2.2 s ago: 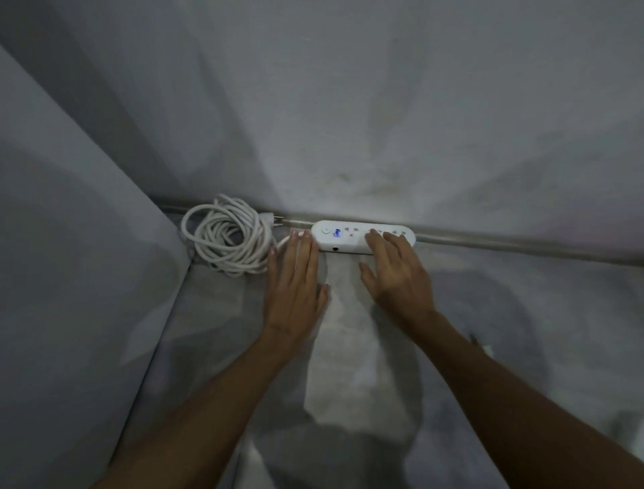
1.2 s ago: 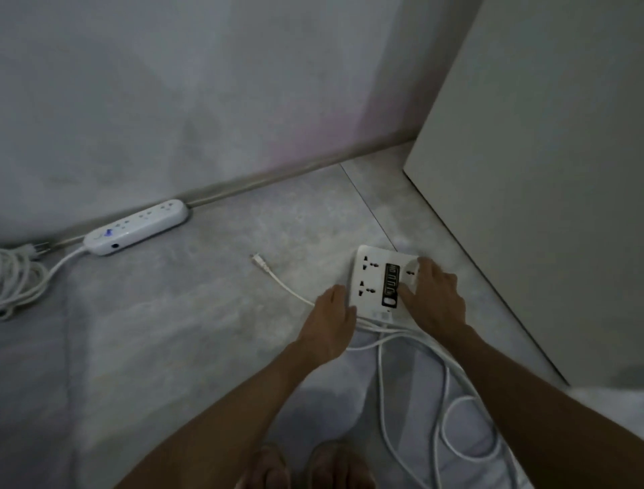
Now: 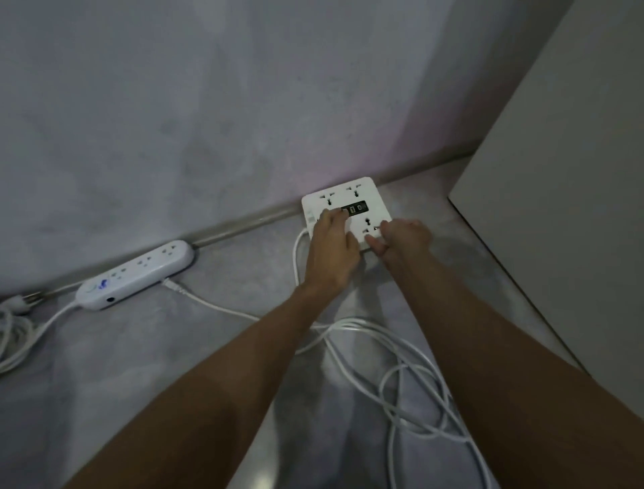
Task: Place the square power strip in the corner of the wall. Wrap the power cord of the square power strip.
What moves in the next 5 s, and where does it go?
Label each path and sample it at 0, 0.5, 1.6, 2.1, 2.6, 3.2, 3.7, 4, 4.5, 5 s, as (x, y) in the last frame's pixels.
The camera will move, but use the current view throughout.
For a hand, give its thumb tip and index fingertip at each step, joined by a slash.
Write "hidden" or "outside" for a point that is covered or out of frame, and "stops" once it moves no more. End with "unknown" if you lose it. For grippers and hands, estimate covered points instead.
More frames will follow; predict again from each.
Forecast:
square white power strip: (347, 214) (346, 214) (355, 233) stops
white power cord of the square strip: (387, 363) (384, 361) (377, 378) (352, 322) (376, 380) (363, 393) (371, 409) (353, 436) (320, 442) (369, 442)
left hand: (347, 231)/(346, 211) (341, 250)/(332, 219) (233, 276)/(207, 309) unknown
right hand: (387, 227)/(392, 223) (366, 238)/(375, 216) (334, 335)/(350, 309) (377, 171)/(505, 180) (391, 142)/(394, 130) (338, 109)/(368, 124) (397, 206)/(388, 218) (352, 194)/(333, 186) unknown

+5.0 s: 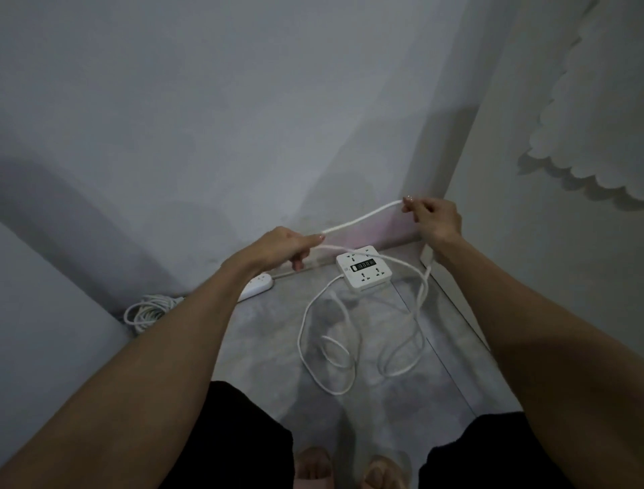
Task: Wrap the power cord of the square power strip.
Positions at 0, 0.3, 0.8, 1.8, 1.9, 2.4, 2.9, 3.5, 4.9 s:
white power cord of the square strip: (364, 308) (376, 310) (335, 297) (347, 274) (341, 267) (334, 290) (346, 293) (333, 229) (295, 276)
left hand: (326, 233)/(306, 259) (304, 175)/(306, 182) (291, 181)/(301, 187) (265, 164)/(251, 185) (289, 161)/(275, 181) (276, 191)/(289, 195) (338, 228)/(321, 252) (300, 168)/(275, 183) (250, 203)/(251, 183)
right hand: (406, 196)/(403, 209) (389, 212)/(386, 223) (323, 277)/(333, 292) (398, 290)/(386, 262) (354, 282)/(345, 246) (325, 286)/(330, 284) (366, 264)/(358, 255) (382, 237)/(385, 239) (303, 303)/(322, 305)

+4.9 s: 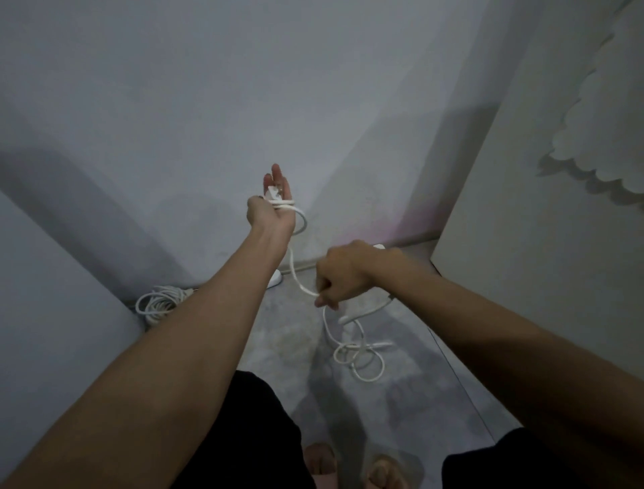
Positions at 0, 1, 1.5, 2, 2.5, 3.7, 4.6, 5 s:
square white power strip: (373, 265) (373, 265) (373, 265) (373, 265) (373, 265) (382, 284) (367, 320) (366, 324)
white power cord of the square strip: (307, 272) (335, 223) (323, 242) (337, 259) (322, 197) (358, 227) (329, 222) (323, 247)
left hand: (264, 197)/(266, 177) (335, 180)/(318, 201) (282, 174)/(306, 186) (367, 223)/(339, 256) (305, 159)/(304, 163) (368, 170)/(357, 210) (342, 200)/(325, 221) (328, 216)/(310, 252)
right hand: (314, 300)/(333, 303) (405, 247)/(393, 255) (330, 272)/(339, 269) (378, 228)/(384, 232) (360, 268)/(364, 278) (383, 245)/(388, 259) (369, 194)/(357, 223) (400, 222)/(403, 228)

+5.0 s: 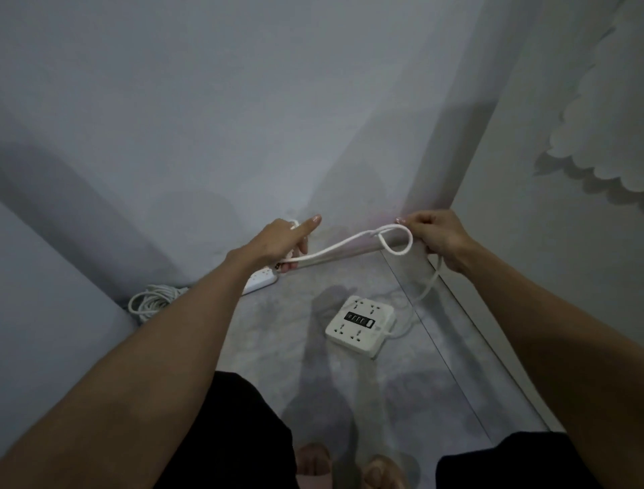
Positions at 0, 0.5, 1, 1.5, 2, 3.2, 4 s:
square white power strip: (360, 325) (362, 331) (355, 331) (343, 359) (363, 400) (373, 318) (408, 327)
white power cord of the square strip: (317, 246) (325, 213) (308, 198) (296, 184) (295, 207) (317, 168) (322, 239)
left hand: (321, 214)/(304, 251) (328, 196)/(315, 200) (292, 179)/(278, 187) (267, 155)/(260, 172) (289, 172)/(301, 190) (304, 137)/(305, 148) (347, 204)/(322, 254)
right hand: (395, 221)/(398, 227) (419, 231)/(429, 243) (381, 218)/(372, 219) (366, 244)/(365, 260) (320, 252)/(344, 253) (364, 259)/(364, 268) (360, 252)/(363, 246)

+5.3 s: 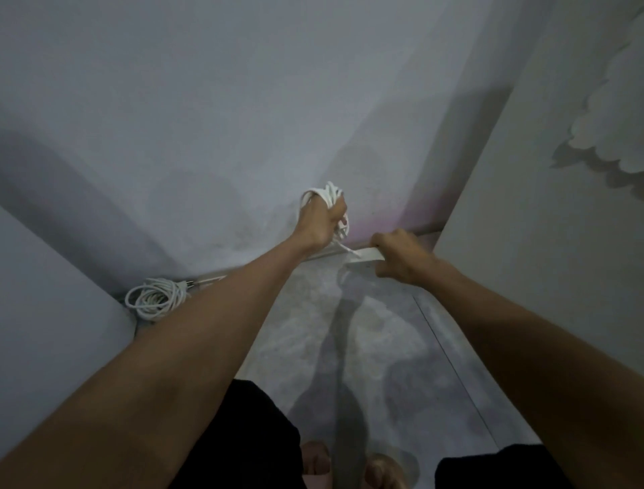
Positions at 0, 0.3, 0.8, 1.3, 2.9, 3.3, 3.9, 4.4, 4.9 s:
square white power strip: (378, 256) (394, 251) (384, 254) (380, 251) (374, 258) (374, 258) (374, 258) (378, 257) (369, 256)
white power cord of the square strip: (325, 209) (331, 207) (339, 242) (320, 262) (329, 267) (329, 266) (331, 270) (331, 260) (330, 266)
left hand: (339, 194)/(340, 208) (352, 209)/(348, 212) (343, 259)/(340, 247) (322, 283)/(319, 278) (314, 256)/(307, 268) unknown
right hand: (378, 270)/(376, 249) (376, 254)/(367, 238) (370, 267)/(370, 257) (367, 261)/(361, 256) (355, 283)/(354, 257) (346, 277)/(343, 261) (347, 275)/(353, 258) (351, 270)/(378, 246) (353, 276)/(371, 249)

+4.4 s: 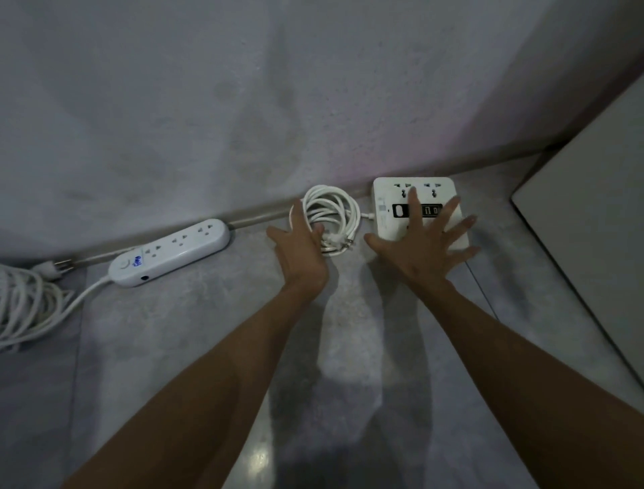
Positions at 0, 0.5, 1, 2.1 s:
square white power strip: (420, 213) (401, 208) stops
white power cord of the square strip: (327, 219) (325, 230) stops
left hand: (318, 223)/(295, 199) (317, 239)/(306, 202) (350, 245)/(324, 208) (358, 214)/(332, 181)
right hand: (365, 235)/(417, 189) (369, 247)/(404, 195) (366, 235)/(402, 202) (409, 203)/(440, 180)

